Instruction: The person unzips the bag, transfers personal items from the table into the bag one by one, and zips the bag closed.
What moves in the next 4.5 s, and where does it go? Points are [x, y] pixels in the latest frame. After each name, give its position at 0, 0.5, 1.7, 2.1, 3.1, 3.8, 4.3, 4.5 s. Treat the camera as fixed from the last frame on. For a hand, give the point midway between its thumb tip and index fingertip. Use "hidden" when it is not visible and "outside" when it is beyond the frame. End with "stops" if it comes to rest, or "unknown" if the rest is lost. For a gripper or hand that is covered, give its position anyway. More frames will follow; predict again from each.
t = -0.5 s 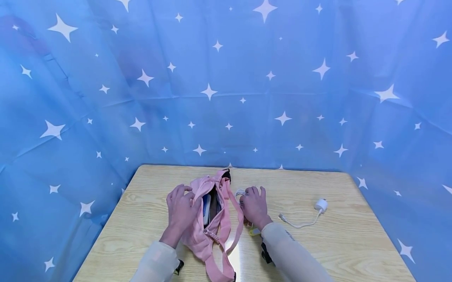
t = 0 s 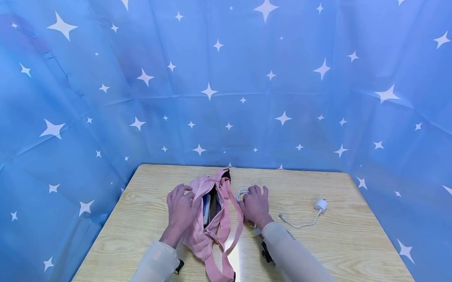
coiled white cable: [242, 196] [240, 197] [241, 191] [228, 194] [209, 203] stops
right hand: [248, 204] [247, 205] [247, 199] [235, 200] [217, 207] [228, 209] [217, 210] [215, 212]

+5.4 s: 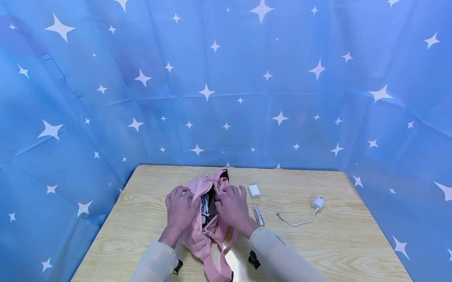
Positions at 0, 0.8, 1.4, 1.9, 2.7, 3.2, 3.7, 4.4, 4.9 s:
white charger with short cord: [318, 204] [318, 204] [319, 203] [319, 203] [315, 203] [311, 204] [302, 188] [282, 169] [259, 164]
right hand: [223, 202] [274, 190] [314, 196] [328, 206] [323, 208] [318, 211] [308, 190] [289, 172] [264, 165]

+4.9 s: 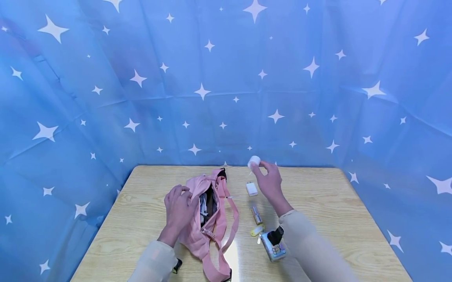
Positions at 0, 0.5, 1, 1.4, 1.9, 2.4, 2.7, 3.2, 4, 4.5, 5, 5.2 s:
white charger with short cord: [254, 162] [234, 164] [216, 178] [211, 192] [210, 197] stops
right hand: [260, 163] [239, 167] [222, 180] [217, 193] [215, 197] [216, 199] [218, 197] [232, 192] [267, 191] [261, 190] [257, 188] [256, 188]

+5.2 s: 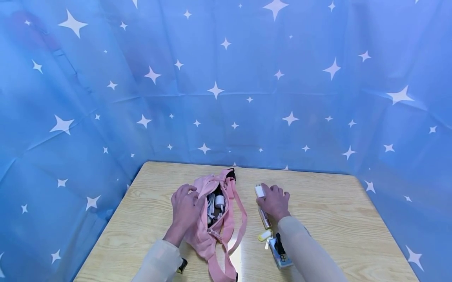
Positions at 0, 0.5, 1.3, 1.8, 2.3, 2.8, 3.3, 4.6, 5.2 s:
white square power adapter: [260, 191] [260, 192] [262, 192] [255, 190] [234, 193] [215, 199] [210, 205] hidden hidden
right hand: [266, 191] [268, 194] [269, 194] [262, 193] [240, 196] [222, 200] [213, 205] [233, 205] [236, 193]

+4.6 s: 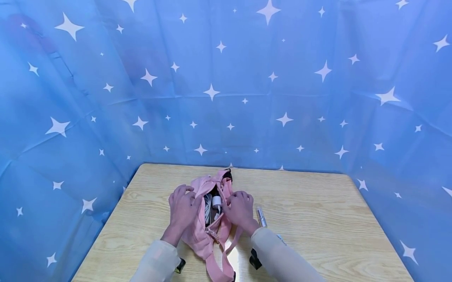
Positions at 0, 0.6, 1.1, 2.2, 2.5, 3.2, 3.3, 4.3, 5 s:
pink waist bag: [208, 215] [212, 211] [218, 203] stops
lip balm tube: [261, 217] [261, 217] [261, 217] [261, 217] [261, 217] [261, 216] [260, 215] [264, 207] [257, 186]
right hand: [230, 205] [232, 193] [232, 179] [250, 184] [274, 193] [270, 218] [270, 220] [273, 211] [264, 191]

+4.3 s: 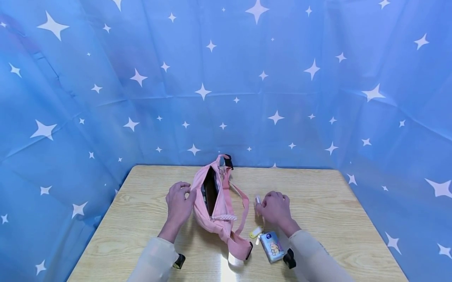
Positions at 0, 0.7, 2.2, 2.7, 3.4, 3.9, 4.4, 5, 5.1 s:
lip balm tube: [258, 204] [250, 184] [210, 188] [210, 191] hidden hidden hidden hidden hidden
right hand: [267, 208] [257, 189] [219, 194] [220, 197] [218, 188] [239, 176] [264, 206] [265, 227] [265, 229]

